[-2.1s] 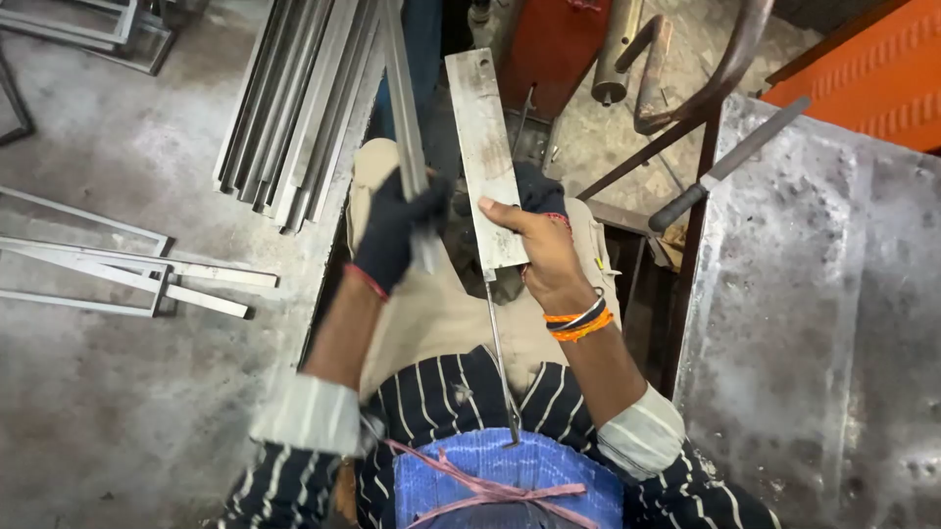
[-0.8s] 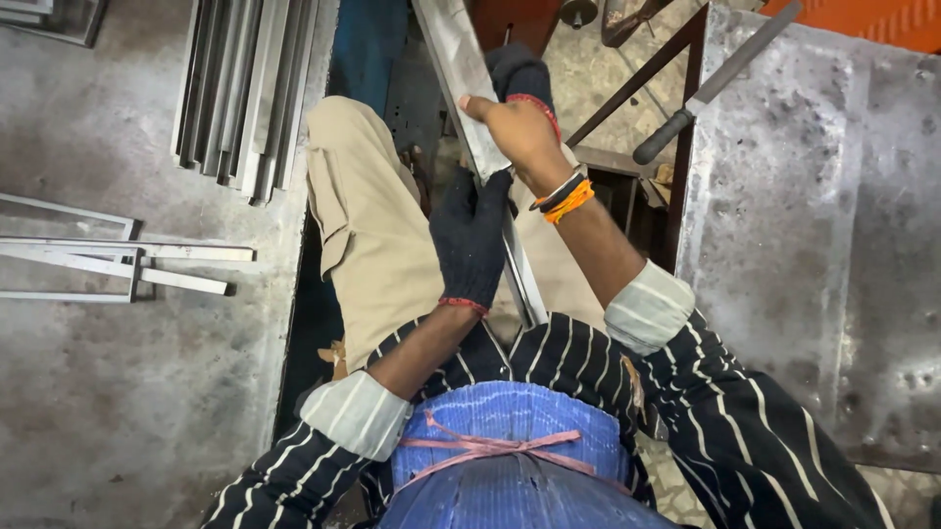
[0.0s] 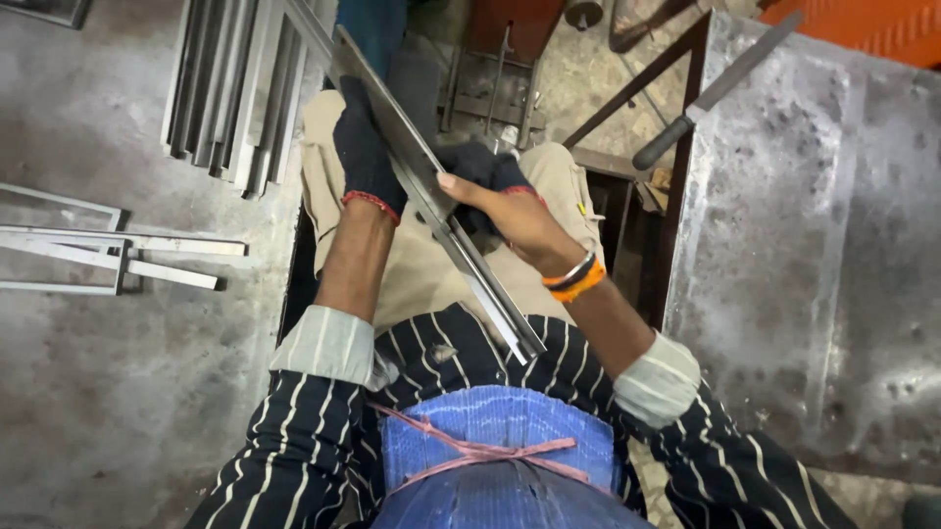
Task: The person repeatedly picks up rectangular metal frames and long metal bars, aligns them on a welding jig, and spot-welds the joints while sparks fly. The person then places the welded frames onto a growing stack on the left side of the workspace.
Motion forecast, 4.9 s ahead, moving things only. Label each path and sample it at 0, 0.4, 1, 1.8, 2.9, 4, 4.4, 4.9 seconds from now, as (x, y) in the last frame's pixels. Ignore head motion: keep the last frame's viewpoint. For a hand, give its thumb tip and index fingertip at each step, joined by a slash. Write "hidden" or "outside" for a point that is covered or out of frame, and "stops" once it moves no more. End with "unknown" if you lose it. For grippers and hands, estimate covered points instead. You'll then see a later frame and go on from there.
flat steel jig plate with rod: (394, 125) (357, 131) (324, 133) (328, 132) (348, 125) (381, 108) (407, 106) (427, 100)
long steel angle bar: (400, 159) (364, 154) (334, 157) (333, 149) (354, 150) (381, 131) (406, 129) (426, 121)
rectangular metal frame with long side bar: (41, 260) (41, 260) (41, 260) (11, 246) outside (324, 102) (348, 96) (373, 93)
left hand: (347, 79)/(388, 96) (305, 79)/(347, 85) (140, 203)/(132, 189) (32, 228)/(36, 217) outside (274, 35)/(254, 5) (349, 110)/(309, 71) (363, 117)/(319, 70)
right hand: (447, 174)/(432, 163) (436, 172)/(391, 214) (399, 169)/(362, 219) (402, 164)/(365, 210) (415, 168)/(379, 211) (420, 163)/(380, 191) (442, 157)/(424, 186) (461, 152)/(430, 170)

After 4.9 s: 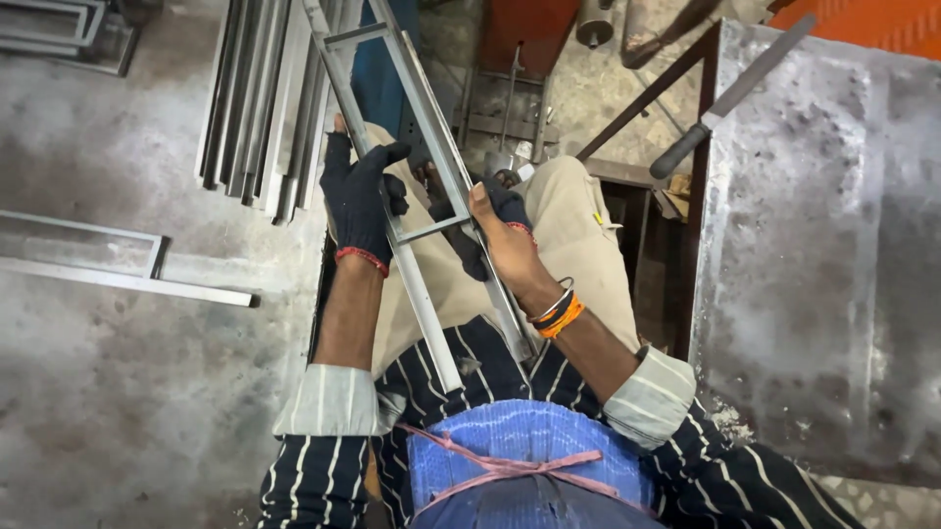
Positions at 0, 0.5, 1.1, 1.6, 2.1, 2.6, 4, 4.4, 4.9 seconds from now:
flat steel jig plate with rod: (444, 135) (569, 127) (681, 161) (711, 109) (686, 94) (664, 122) outside outside (620, 177)
long steel angle bar: (444, 154) (580, 169) (688, 216) (712, 155) (705, 108) (683, 121) outside (740, 14) (644, 163)
rectangular metal frame with long side bar: (394, 132) (507, 125) (667, 150) (694, 73) (700, 13) (701, 17) outside outside (654, 67)
left hand: (383, 153)/(339, 112) (465, 134)/(431, 85) (585, 153)/(557, 79) (613, 91)/(598, 11) (608, 54)/outside (607, 82)/(594, 3) outside outside (569, 120)/(580, 98)
right hand: (479, 182)/(448, 200) (597, 199)/(551, 226) (684, 294)/(620, 283) (694, 236)/(625, 238) (667, 206)/(603, 218) (645, 242)/(594, 225) (722, 64)/(676, 75) (709, 97)/(696, 70) (562, 284)/(539, 278)

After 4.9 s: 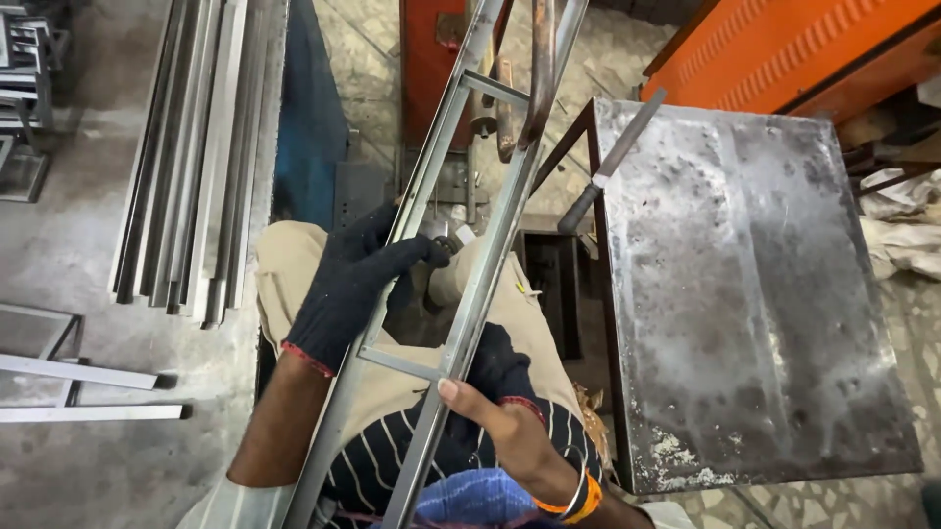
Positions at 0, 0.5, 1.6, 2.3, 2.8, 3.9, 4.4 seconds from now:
flat steel jig plate with rod: (493, 272) (481, 279) (130, 444) (257, 229) (305, 241) (348, 147) (339, 155)
long steel angle bar: (484, 279) (468, 291) outside outside hidden hidden hidden
rectangular metal frame with long side bar: (448, 223) (435, 232) outside outside hidden hidden hidden
long steel angle bar: hidden hidden hidden hidden hidden (312, 114) (331, 181)
left hand: (422, 243)/(433, 219) (413, 253)/(425, 245) outside (192, 292)/(180, 282) (203, 302)/(196, 298) (334, 243)/(345, 249) (292, 210)/(315, 208)
right hand: (451, 384)/(438, 375) (443, 401)/(429, 402) (171, 439)/(201, 428) (273, 274)/(263, 276) (316, 279)/(308, 282) (355, 212)/(359, 210) (360, 211)/(386, 240)

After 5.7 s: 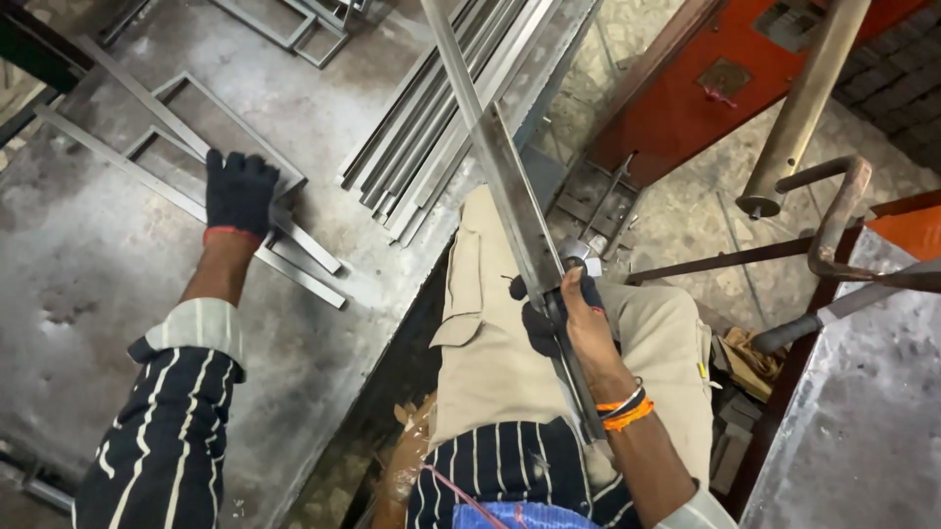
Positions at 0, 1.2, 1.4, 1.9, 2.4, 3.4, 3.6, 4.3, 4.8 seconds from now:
flat steel jig plate with rod: (519, 198) (545, 197) (548, 203) (578, 201) (615, 194) (830, 347) (870, 392) (890, 340) (858, 334)
long steel angle bar: (510, 206) (533, 215) (537, 225) (568, 223) (603, 211) (793, 367) (830, 410) (848, 358) (827, 345)
rectangular metal frame with long side bar: (228, 140) (293, 54) (312, 42) (505, 124) (559, 149) (784, 298) (819, 338) (859, 298) (866, 289)
left hand: (266, 182)/(270, 182) (283, 78)/(263, 28) (334, 111)/(280, 69) (481, 131)/(470, 76) (540, 159)/(523, 95) (737, 291)/(744, 218) (769, 326)/(778, 289) (813, 289)/(837, 200) (815, 279)/(837, 195)
right hand: (575, 265)/(521, 290) (593, 270)/(534, 290) (595, 273)/(535, 293) (608, 275)/(548, 291) (628, 276)/(566, 286) (797, 461)/(721, 467) (831, 514)/(743, 487) (816, 440)/(732, 430) (791, 430)/(717, 405)

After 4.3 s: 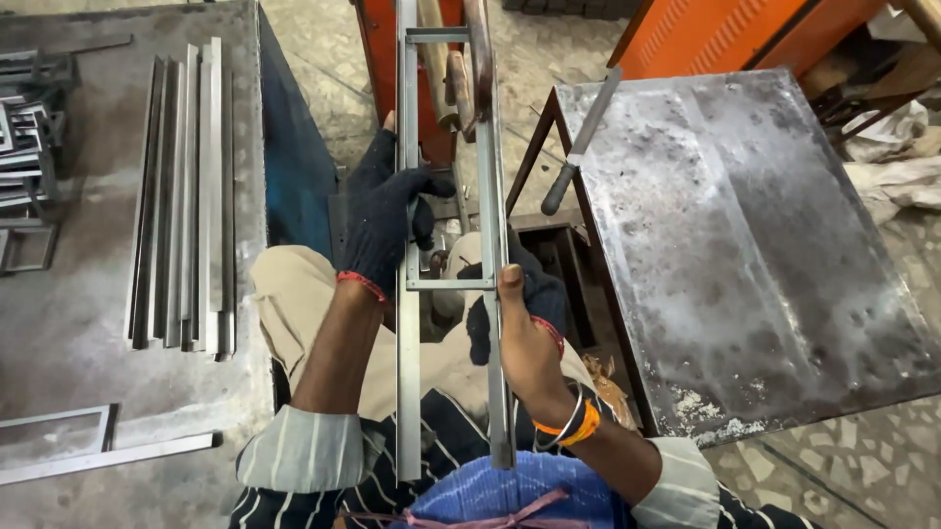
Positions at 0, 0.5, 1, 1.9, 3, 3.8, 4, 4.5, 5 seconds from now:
flat steel jig plate with rod: (497, 169) (494, 177) (490, 133) (498, 70) (464, 249) (272, 223) (181, 272) (217, 388) (226, 296)
long steel angle bar: (490, 198) (484, 195) (481, 148) (485, 101) (451, 261) (246, 244) (145, 287) outside outside
rectangular metal frame with long side bar: (448, 159) (445, 142) (436, 88) (440, 47) (401, 218) (139, 247) (64, 317) outside outside
left hand: (425, 173)/(398, 107) (422, 166)/(398, 103) (420, 118)/(418, 98) (428, 60)/(435, 48) (389, 229)/(398, 210) (209, 255)/(214, 253) (141, 318)/(125, 304) outside outside
right hand: (511, 267)/(480, 302) (503, 272)/(469, 293) (509, 224)/(475, 257) (503, 163)/(495, 183) (432, 362)/(422, 368) (285, 272)/(336, 287) (230, 316)/(266, 311) (245, 397)/(269, 381) (258, 317)/(256, 336)

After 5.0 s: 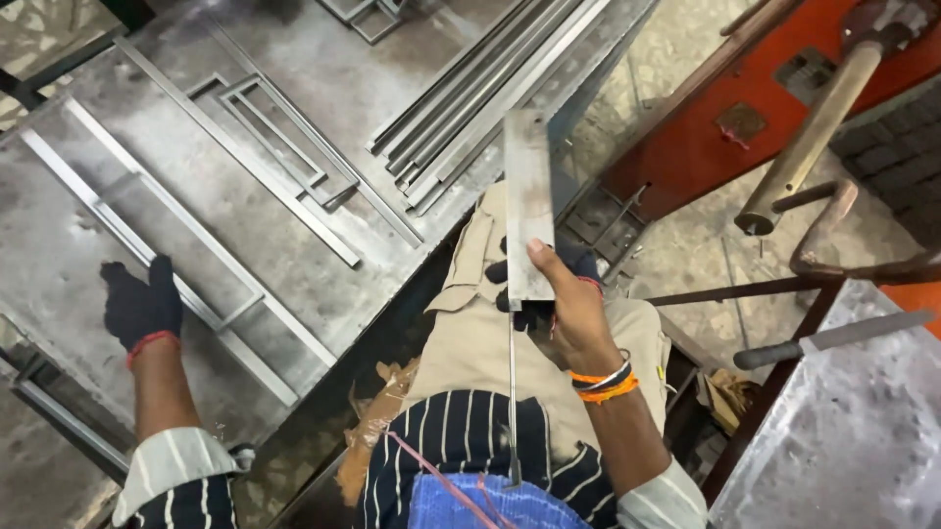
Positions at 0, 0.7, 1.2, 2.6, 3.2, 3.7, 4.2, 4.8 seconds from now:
flat steel jig plate with rod: (528, 206) (627, 239) (622, 245) (765, 139) (585, 187) (508, 184) (560, 188) (562, 191)
long steel angle bar: hidden hidden hidden (723, 175) (558, 212) (495, 208) (549, 212) (550, 213)
left hand: (160, 259)/(105, 267) (453, 166)/(453, 155) (462, 184)/(457, 178) (645, 306)/(647, 298) (548, 152)/(565, 182) (475, 151)/(500, 168) (354, 161)/(356, 151) (351, 130)/(361, 136)
right hand: (537, 245)/(510, 251) (613, 276)/(600, 271) (608, 280)/(599, 270) (733, 211)/(711, 192) (597, 263)/(588, 237) (554, 261)/(533, 274) (597, 260)/(553, 279) (596, 257)/(551, 272)

